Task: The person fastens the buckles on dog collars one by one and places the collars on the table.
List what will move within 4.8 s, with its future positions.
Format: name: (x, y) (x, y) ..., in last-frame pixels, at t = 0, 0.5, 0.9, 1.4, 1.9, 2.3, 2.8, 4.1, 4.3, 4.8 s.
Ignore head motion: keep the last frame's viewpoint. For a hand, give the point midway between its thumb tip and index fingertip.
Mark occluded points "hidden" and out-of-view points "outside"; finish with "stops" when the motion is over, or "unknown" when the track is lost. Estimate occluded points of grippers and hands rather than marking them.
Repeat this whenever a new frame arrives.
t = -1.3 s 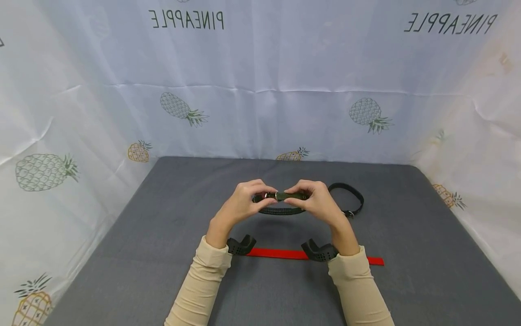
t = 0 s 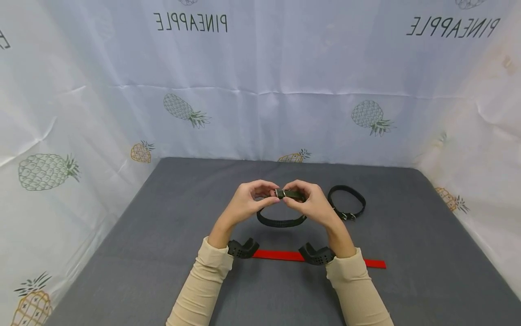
left hand: (278, 197) (278, 192) (279, 193) (273, 190) (257, 176) (261, 176) (279, 193) (281, 196) (282, 196) (278, 191)
right hand: (284, 198) (287, 191) (279, 194) (281, 194) (283, 193) (285, 189) (285, 188) (287, 186) (289, 185) (293, 183)

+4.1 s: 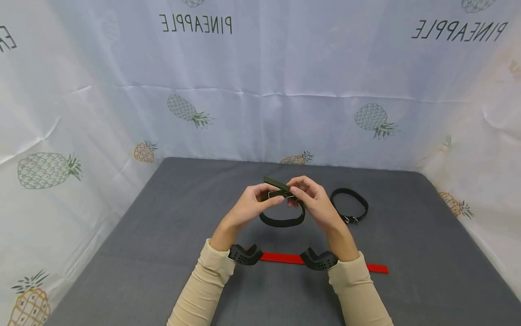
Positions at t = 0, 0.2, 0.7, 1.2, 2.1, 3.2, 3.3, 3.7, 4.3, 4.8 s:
olive green dog collar: (282, 206) (283, 204) (280, 202) (279, 201) (279, 204) (280, 204) (279, 203) (279, 203) (275, 198) (276, 198)
left hand: (283, 198) (284, 198) (281, 193) (283, 198) (284, 201) (281, 196) (282, 196) (280, 194) (272, 186) (268, 187)
right hand: (290, 189) (292, 188) (295, 185) (289, 192) (287, 193) (290, 200) (290, 201) (290, 196) (293, 196) (294, 195)

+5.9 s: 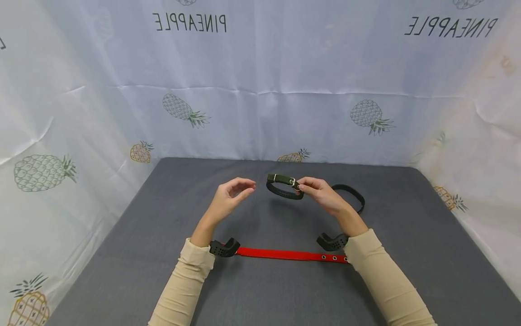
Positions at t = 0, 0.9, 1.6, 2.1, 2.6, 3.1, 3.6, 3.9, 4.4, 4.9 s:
left hand: (253, 190) (253, 190) (254, 191) (254, 191) (256, 192) (255, 194) (246, 206) (239, 219) (228, 245) (225, 251)
right hand: (297, 189) (295, 192) (290, 201) (286, 205) (285, 206) (297, 207) (327, 222) (345, 237) (363, 256) (369, 264)

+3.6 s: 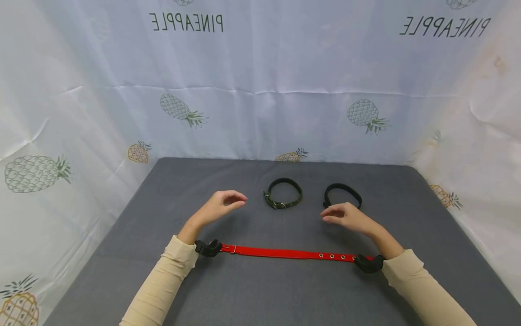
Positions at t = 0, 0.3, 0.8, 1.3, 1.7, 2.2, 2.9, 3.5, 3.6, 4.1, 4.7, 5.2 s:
red dog collar: (296, 254) (296, 254) (296, 254) (295, 254) (295, 251) (294, 238) (294, 216) (295, 196) (295, 193) (294, 197) (290, 203) (288, 207)
left hand: (244, 205) (237, 219) (226, 244) (223, 251) (224, 249) (222, 237) (221, 212) (221, 195) (222, 193) (233, 187) (248, 184) (260, 189)
right hand: (324, 221) (342, 235) (360, 254) (366, 262) (366, 262) (366, 247) (369, 223) (370, 204) (369, 201) (357, 189) (333, 184) (308, 188)

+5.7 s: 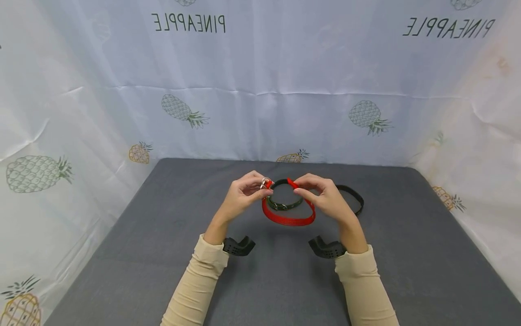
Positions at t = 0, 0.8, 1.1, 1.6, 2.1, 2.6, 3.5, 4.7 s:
left hand: (271, 192) (277, 193) (277, 195) (280, 198) (282, 200) (285, 201) (285, 202) (280, 197)
right hand: (294, 192) (293, 191) (293, 195) (293, 198) (294, 202) (296, 201) (295, 204) (285, 193)

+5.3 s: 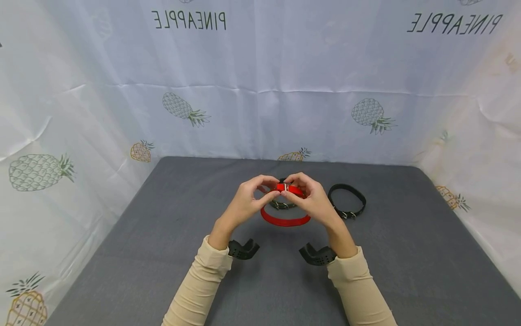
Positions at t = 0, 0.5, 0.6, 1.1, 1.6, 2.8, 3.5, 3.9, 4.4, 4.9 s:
left hand: (279, 191) (279, 193) (279, 193) (279, 195) (276, 192) (259, 180) (264, 182) (275, 187) (284, 192) (284, 195)

